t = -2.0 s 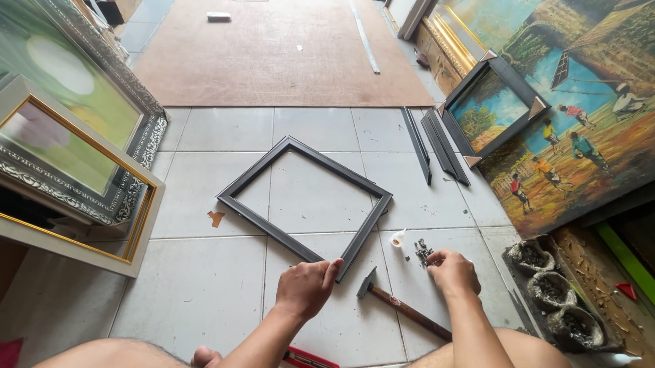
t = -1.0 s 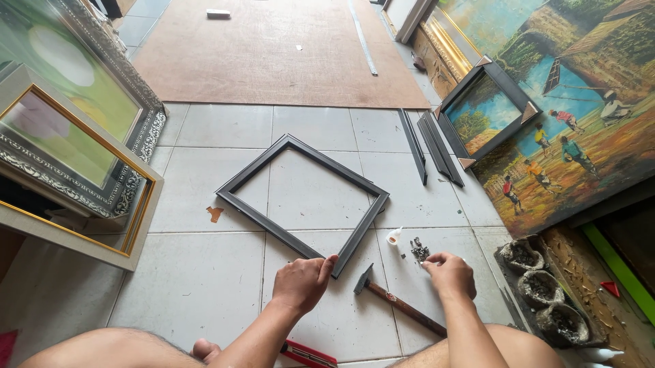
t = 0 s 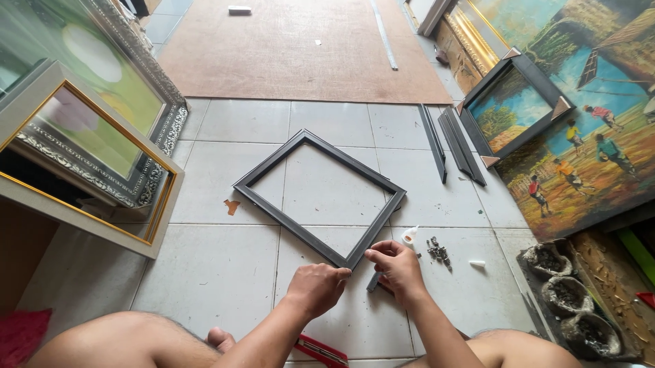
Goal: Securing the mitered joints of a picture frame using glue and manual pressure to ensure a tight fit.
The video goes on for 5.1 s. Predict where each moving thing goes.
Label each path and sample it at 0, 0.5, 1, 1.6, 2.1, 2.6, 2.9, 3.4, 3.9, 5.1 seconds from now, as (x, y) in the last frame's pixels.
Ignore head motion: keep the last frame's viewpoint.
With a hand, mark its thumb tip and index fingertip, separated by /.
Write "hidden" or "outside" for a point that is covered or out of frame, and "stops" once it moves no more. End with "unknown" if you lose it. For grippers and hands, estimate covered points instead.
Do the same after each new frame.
hammer with wooden handle: (387, 287) hidden hidden hidden hidden hidden hidden (387, 294) (381, 296) (379, 303)
small metal frame nail: (366, 252) (353, 256) (346, 260) (348, 263) (346, 263) (347, 263) (348, 264) hidden hidden hidden
left hand: (341, 278)/(348, 275) (339, 281)/(346, 273) (341, 282)/(345, 278) (341, 281)/(347, 278) (339, 269)/(326, 294) (343, 295)/(341, 279) (342, 296)/(339, 282) (339, 300)/(336, 286) (340, 310)/(339, 278) (341, 312)/(335, 287)
right hand: (368, 254)/(371, 253) (355, 260)/(348, 247) (352, 267)/(343, 262) (351, 268)/(343, 248) (351, 269)/(343, 248) (352, 268)/(344, 248) (351, 269)/(345, 248) (378, 294)/(386, 291) (368, 270)/(367, 250) (360, 275)/(355, 254)

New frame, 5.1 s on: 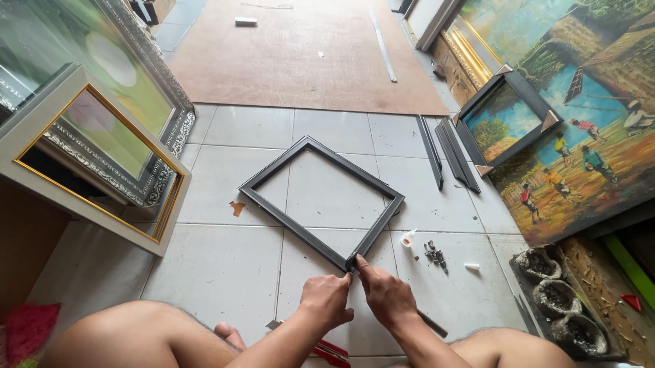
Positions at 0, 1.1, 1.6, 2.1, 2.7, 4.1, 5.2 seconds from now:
black picture frame: (322, 200) (322, 200) (322, 200) (322, 200) (321, 191) (326, 183) (338, 191)
hammer with wooden handle: (387, 291) (386, 293) (388, 293) (396, 268) (394, 286) (423, 301) (423, 301)
left hand: (344, 310)/(338, 286) (343, 309)/(339, 284) (344, 310)/(342, 281) (351, 296)/(340, 292) (341, 263)/(346, 238) (313, 217)/(323, 235) (318, 228)/(324, 251)
right hand: (363, 274)/(358, 255) (365, 277)/(362, 258) (366, 275)/(364, 258) (383, 264)/(388, 267) (380, 258)/(382, 269) (361, 267)/(365, 252) (362, 245)/(349, 258)

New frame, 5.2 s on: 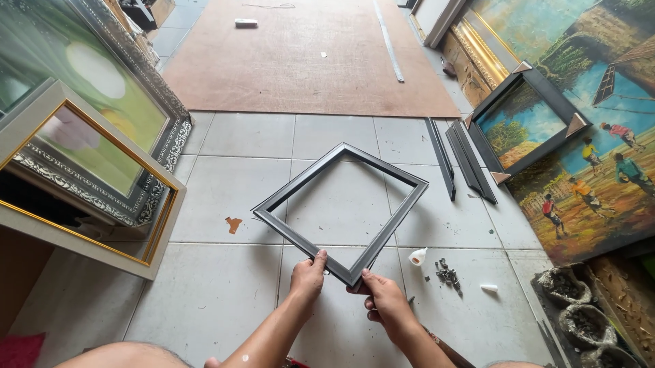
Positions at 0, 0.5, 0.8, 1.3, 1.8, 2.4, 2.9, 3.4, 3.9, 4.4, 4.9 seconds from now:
small metal frame nail: hidden hidden hidden (458, 279) (465, 291) (470, 268) (366, 263) (359, 267) (358, 272) (355, 279) (353, 280)
left hand: (320, 251)/(326, 275) (360, 297)/(360, 312) (353, 294)/(351, 297) (348, 322)/(356, 285) (351, 323)/(357, 288) (351, 328)/(357, 288) (352, 323)/(351, 291) stops
right hand: (367, 271)/(353, 284) (370, 282)/(361, 294) (450, 280)/(451, 281) (465, 284)/(459, 282) (467, 298)/(466, 288) (473, 269)/(480, 268) (373, 265)/(367, 258) (364, 272)/(355, 261) (362, 278)/(357, 269) (356, 283)/(353, 278) (357, 285)/(352, 281)

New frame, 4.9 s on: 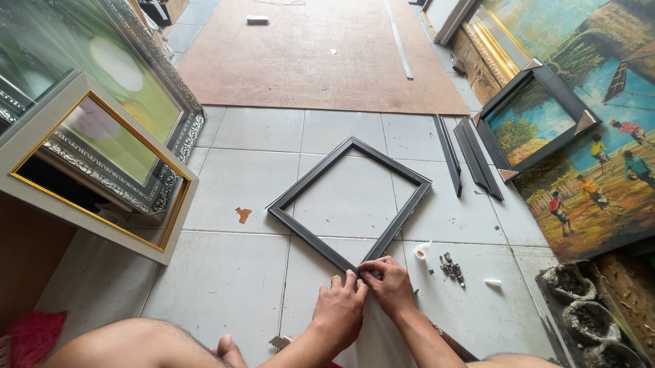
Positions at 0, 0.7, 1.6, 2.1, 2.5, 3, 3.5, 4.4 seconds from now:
hammer with wooden handle: hidden hidden (438, 317) (413, 304) (391, 289) (393, 284) (389, 296) (391, 282)
right hand: (364, 275)/(359, 271) (363, 275)/(360, 270) (399, 319)/(414, 301) (398, 301)/(397, 302) (378, 282)/(380, 259) (380, 277)/(382, 254) (373, 281)/(371, 264) (380, 272)/(381, 254)

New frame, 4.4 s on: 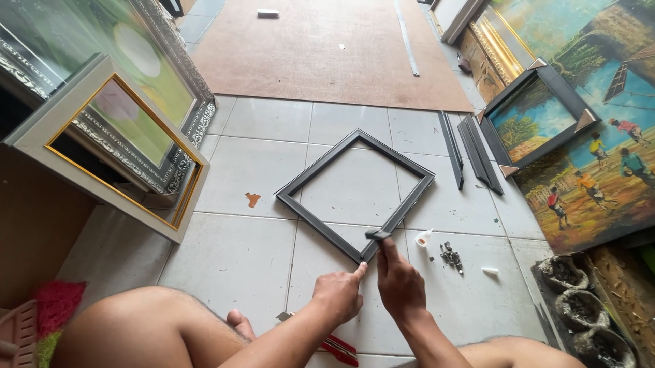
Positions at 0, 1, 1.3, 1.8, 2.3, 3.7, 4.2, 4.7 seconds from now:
hammer with wooden handle: (392, 263) (388, 265) (396, 278) (433, 300) stops
small metal frame nail: hidden hidden hidden hidden hidden (452, 254) (378, 242) (366, 251)
left hand: (355, 295)/(361, 263) (358, 285)/(362, 266) stops
right hand: (382, 254)/(383, 237) (382, 259)/(385, 245) (384, 268)/(387, 263) (435, 278)/(435, 265) (471, 284)/(474, 271) (453, 256)/(452, 257) (381, 248)/(373, 241) (370, 259)/(367, 236)

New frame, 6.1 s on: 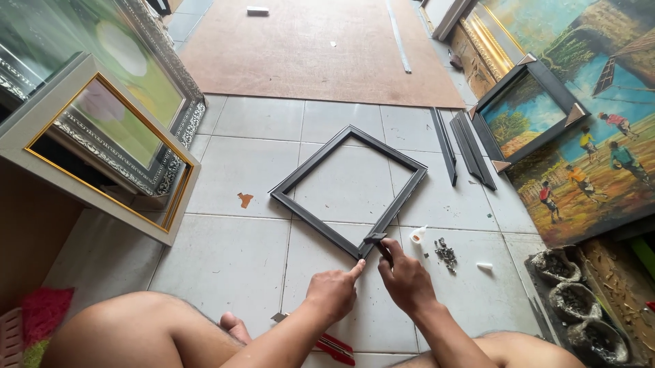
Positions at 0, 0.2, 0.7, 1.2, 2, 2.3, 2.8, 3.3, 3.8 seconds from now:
hammer with wooden handle: (394, 264) (393, 271) (394, 258) (392, 277) (390, 274) (390, 274) (405, 271) (412, 290) (388, 274)
left hand: (351, 286)/(359, 261) (352, 292)/(360, 262) (351, 298)/(360, 263) (353, 299)/(360, 264) (355, 297)/(360, 260) (356, 297)/(360, 261) (354, 294)/(361, 261) (364, 258)/(366, 229) (366, 268)/(366, 228)
right hand: (387, 261)/(384, 243) (381, 261)/(377, 243) (385, 253)/(383, 238) (374, 263)/(372, 249) (372, 258)/(375, 262) (375, 259)/(376, 262) (391, 266)/(396, 269) (392, 253)/(396, 263) (375, 238)/(381, 249)

